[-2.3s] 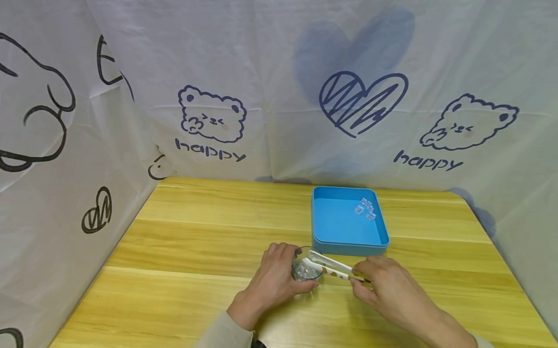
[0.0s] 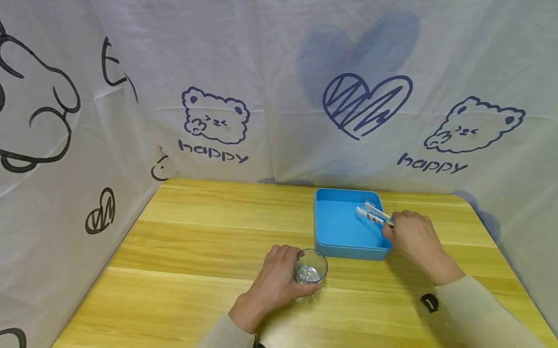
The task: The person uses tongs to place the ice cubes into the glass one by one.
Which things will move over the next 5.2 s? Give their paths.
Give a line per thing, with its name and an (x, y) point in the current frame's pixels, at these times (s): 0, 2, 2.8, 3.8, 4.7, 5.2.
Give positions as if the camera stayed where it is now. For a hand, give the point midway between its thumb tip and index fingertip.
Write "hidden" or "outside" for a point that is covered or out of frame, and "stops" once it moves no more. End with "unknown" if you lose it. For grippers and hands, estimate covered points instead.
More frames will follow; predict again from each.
white-tipped tongs: (380, 217) (377, 220) (378, 222) (378, 223) (372, 231) (351, 251)
clear ice cube: hidden (360, 212) (360, 213) (359, 214) (347, 217) (323, 236)
right hand: (387, 227) (383, 229) (384, 230) (384, 233) (380, 242) (361, 260)

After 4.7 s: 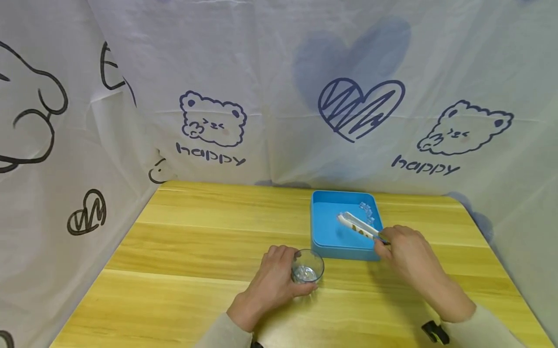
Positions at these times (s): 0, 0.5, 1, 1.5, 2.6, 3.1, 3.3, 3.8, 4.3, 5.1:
white-tipped tongs: (367, 231) (347, 251) (340, 267) (338, 268) (338, 268) (344, 252) (351, 242) (370, 226) (378, 221) (373, 219)
clear ice cube: (343, 217) (319, 237) (310, 255) (309, 258) hidden hidden hidden hidden hidden hidden
right hand: (376, 242) (357, 260) (347, 272) (348, 275) (347, 274) (354, 262) (358, 252) (373, 234) (384, 233) (376, 230)

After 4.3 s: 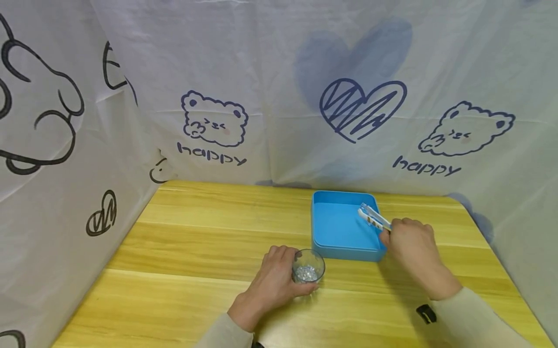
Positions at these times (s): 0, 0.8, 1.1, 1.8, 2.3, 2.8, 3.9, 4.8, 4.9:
white-tipped tongs: (379, 221) (374, 220) (372, 221) (371, 226) (368, 228) (372, 232) stops
clear ice cube: hidden hidden hidden (364, 223) (354, 221) (355, 225) (353, 225) stops
right hand: (385, 233) (377, 231) (376, 233) (373, 236) (372, 237) (377, 241) (375, 243) stops

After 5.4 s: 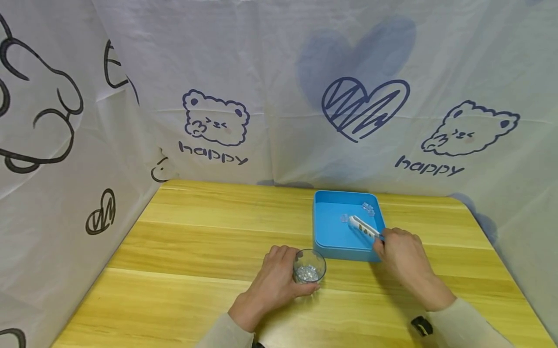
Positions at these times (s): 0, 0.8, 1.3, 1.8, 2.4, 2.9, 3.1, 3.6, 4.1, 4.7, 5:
white-tipped tongs: (371, 232) (360, 225) (361, 225) (365, 227) (346, 254) (338, 269) (334, 270) (335, 270) (337, 269) (349, 248) (366, 229)
clear ice cube: (344, 218) (344, 217) (345, 216) (344, 216) (318, 238) (307, 254) (304, 257) hidden hidden hidden hidden
right hand: (376, 241) (364, 234) (367, 234) (371, 238) (356, 264) (345, 276) (343, 277) (342, 278) (344, 275) (356, 255) (370, 238)

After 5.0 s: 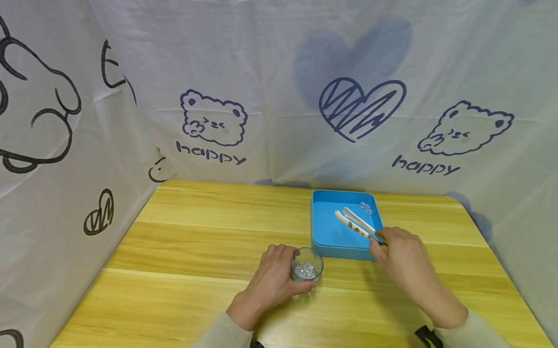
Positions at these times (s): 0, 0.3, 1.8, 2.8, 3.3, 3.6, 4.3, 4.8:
white-tipped tongs: (364, 228) (373, 217) (369, 211) (366, 208) (363, 214) (362, 216) (362, 216) (361, 220)
clear ice cube: (363, 205) (363, 205) (363, 205) (356, 201) (349, 206) (346, 207) (344, 206) (341, 209)
right hand: (367, 237) (378, 231) (370, 220) (370, 218) (365, 222) (364, 223) (367, 225) (368, 231)

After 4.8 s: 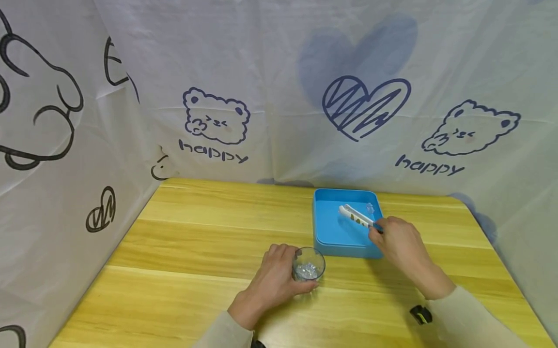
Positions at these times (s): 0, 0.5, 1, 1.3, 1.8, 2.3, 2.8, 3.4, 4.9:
white-tipped tongs: (364, 220) (359, 226) (347, 246) (340, 255) (337, 260) (337, 260) (341, 254) (359, 234) (373, 210)
clear ice cube: (344, 209) (337, 212) (320, 230) (312, 241) (308, 247) hidden hidden hidden hidden
right hand: (370, 231) (365, 237) (355, 253) (349, 265) (345, 268) (345, 268) (349, 263) (365, 244) (377, 220)

